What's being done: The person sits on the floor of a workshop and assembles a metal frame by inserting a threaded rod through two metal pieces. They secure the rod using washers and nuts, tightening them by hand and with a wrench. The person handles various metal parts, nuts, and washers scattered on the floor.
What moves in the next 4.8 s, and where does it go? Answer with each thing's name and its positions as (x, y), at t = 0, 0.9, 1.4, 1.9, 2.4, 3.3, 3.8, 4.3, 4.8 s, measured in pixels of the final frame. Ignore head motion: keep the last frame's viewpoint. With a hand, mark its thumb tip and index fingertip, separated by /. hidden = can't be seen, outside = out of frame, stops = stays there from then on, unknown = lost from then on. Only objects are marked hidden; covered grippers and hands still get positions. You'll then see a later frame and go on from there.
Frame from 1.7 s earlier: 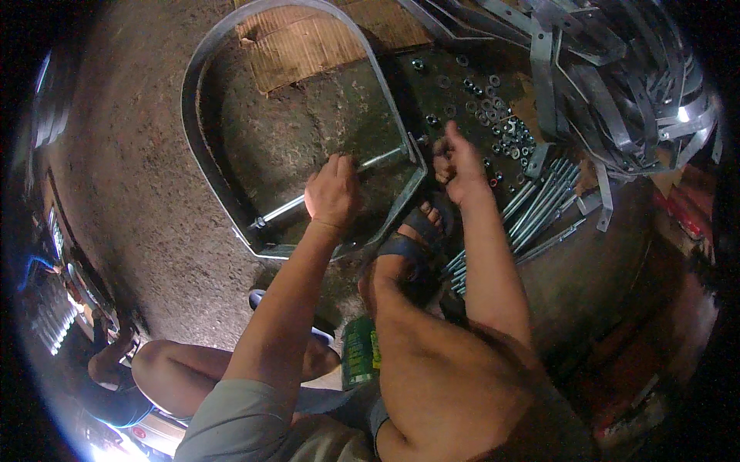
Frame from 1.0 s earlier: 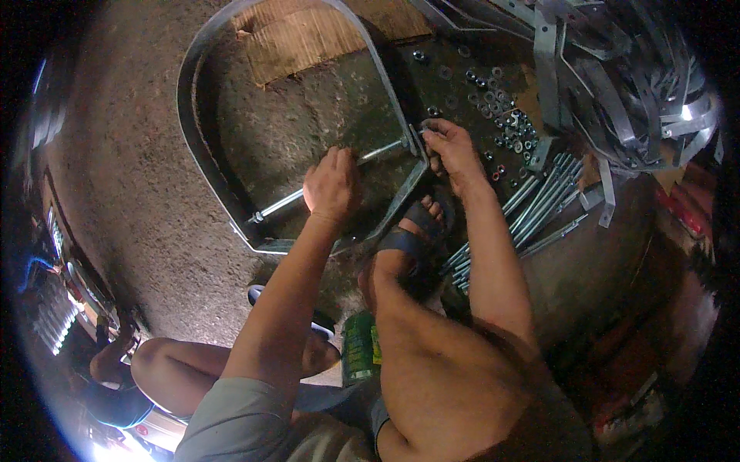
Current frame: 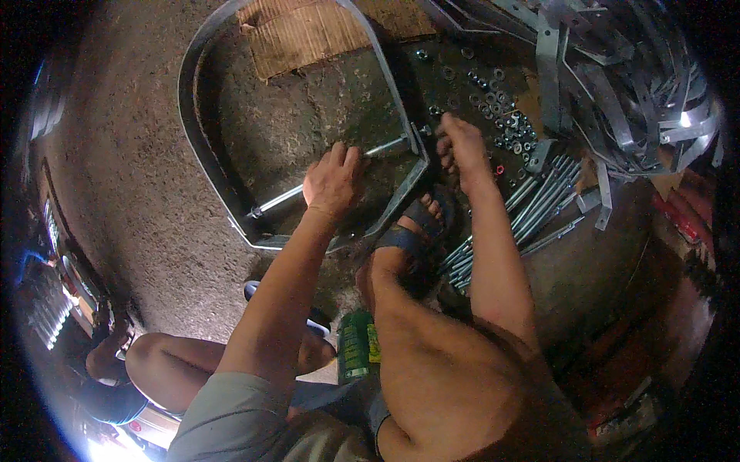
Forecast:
steel hex nut: hidden hidden hidden hidden hidden (255, 230) (245, 228) (242, 229) (243, 216)
left hand: (361, 164)/(353, 155) (362, 164)/(353, 157) (363, 163)/(355, 155) (361, 165)/(355, 156) (361, 165)/(355, 158) (264, 233)/(255, 217) (248, 236)/(240, 219) (232, 229)/(232, 219) (242, 220)/(243, 210)
right hand: (441, 115)/(436, 132) (424, 113)/(424, 133) (452, 110)/(436, 134) (454, 112)/(436, 138) (461, 122)/(444, 142) (440, 128)/(440, 130) (435, 103)/(448, 108) stops

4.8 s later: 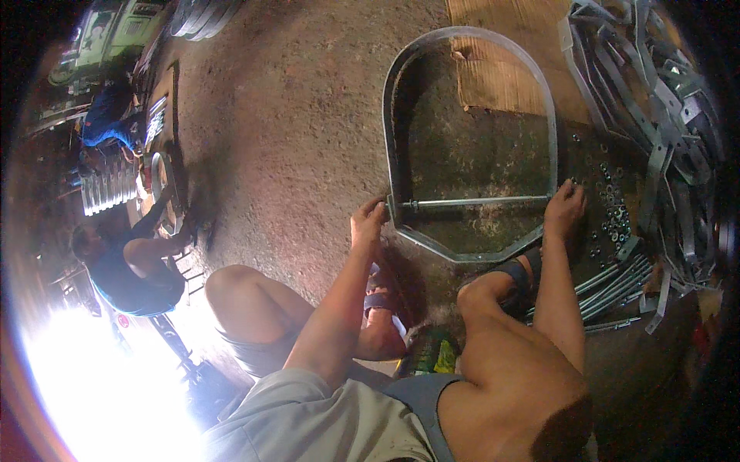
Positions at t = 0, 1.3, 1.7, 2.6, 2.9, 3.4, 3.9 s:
left hand: (381, 206)/(384, 199) (377, 201)/(378, 198) (377, 202)/(378, 204) (380, 201)/(384, 203) (381, 202)/(381, 204) (374, 209)/(373, 212) (385, 202)/(390, 208)
right hand: (567, 180)/(572, 186) (567, 179)/(571, 185) (523, 180)/(538, 174) (444, 208)/(454, 196) stops

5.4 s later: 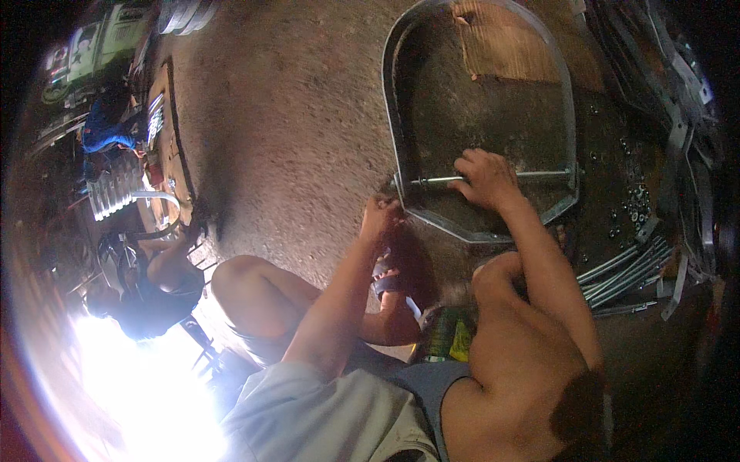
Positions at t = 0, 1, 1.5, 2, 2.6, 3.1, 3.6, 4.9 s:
left hand: (394, 193)/(391, 196) (402, 191)/(398, 196) (395, 190)/(398, 194) (399, 187)/(397, 194) (397, 181)/(403, 192) (399, 174)/(404, 191) (393, 185)/(396, 190) (415, 199)/(402, 200)
right hand: (455, 184)/(464, 170) (431, 185)/(432, 164) (432, 184)/(432, 161) (431, 192)/(428, 163) (434, 181)/(435, 161) (431, 191)/(429, 159) (424, 183)/(424, 161) (427, 175)/(433, 152)

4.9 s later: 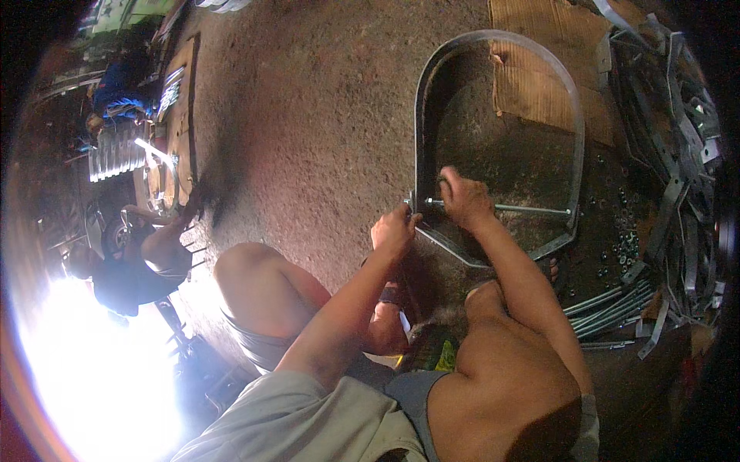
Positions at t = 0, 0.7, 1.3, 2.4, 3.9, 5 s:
left hand: (419, 216)/(406, 215) (421, 217)/(405, 217) (418, 216)/(406, 216) (420, 215)/(407, 217) (410, 216)/(398, 212) (553, 218)/(553, 201)
right hand: (434, 195)/(443, 174) (432, 198)/(442, 176) (430, 211)/(436, 182) (431, 208)/(441, 177) (451, 201)/(464, 183) (573, 219)/(573, 206)

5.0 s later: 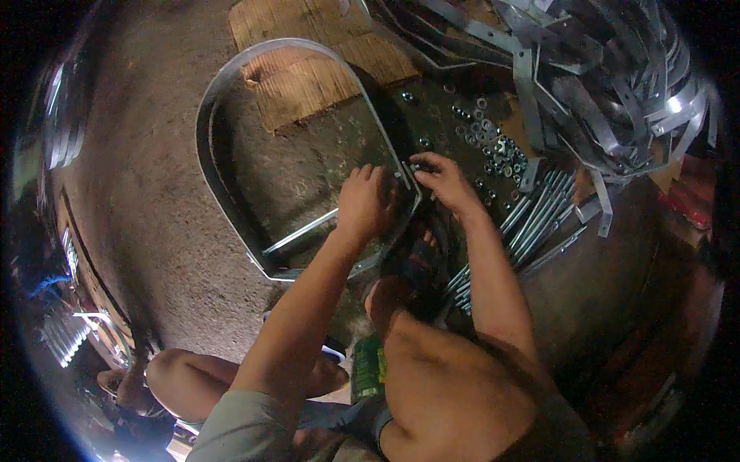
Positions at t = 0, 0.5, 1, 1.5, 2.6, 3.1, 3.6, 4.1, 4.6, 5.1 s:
left hand: (393, 188)/(384, 172) (396, 188)/(389, 176) (396, 187)/(389, 176) (396, 188)/(388, 178) (399, 184)/(392, 174) (405, 189)/(403, 171) (409, 183)/(403, 165) (402, 190)/(396, 176) (396, 187)/(388, 174) (399, 190)/(390, 172)
right hand: (416, 175)/(411, 160) (411, 169)/(411, 165) (419, 171)/(415, 163) (413, 173)/(410, 164) (418, 180)/(412, 166) (429, 170)/(427, 158) (434, 165)/(434, 155) (420, 171)/(420, 164) (415, 166)/(417, 160) (417, 167)/(415, 161)

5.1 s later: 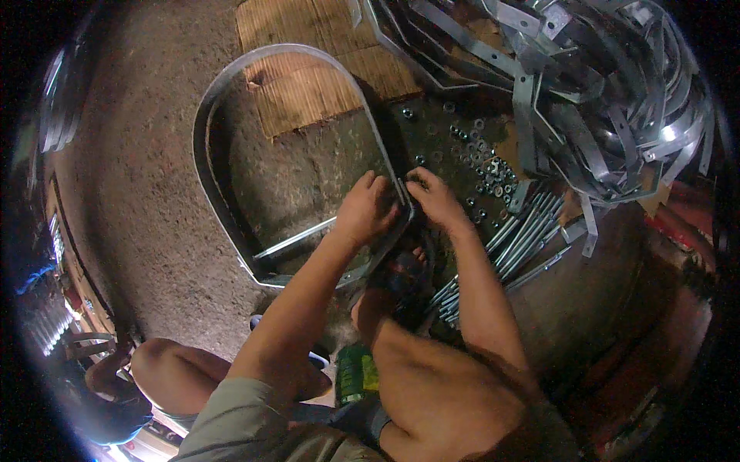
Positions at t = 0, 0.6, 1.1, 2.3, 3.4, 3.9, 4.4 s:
steel wrench: hidden hidden hidden (457, 233) (669, 198) (673, 225) hidden
left hand: (391, 204)/(383, 186) (388, 207)/(382, 191) (279, 271)/(257, 271) (266, 262)/(252, 258) (260, 250)/(238, 248) (253, 257)/(227, 257) (283, 276)/(272, 264)
right hand: (409, 182)/(408, 176) (414, 188)/(416, 177) (438, 276)/(446, 259) (465, 249)/(471, 251) (672, 209)/(661, 198) (672, 232)/(663, 222) unknown

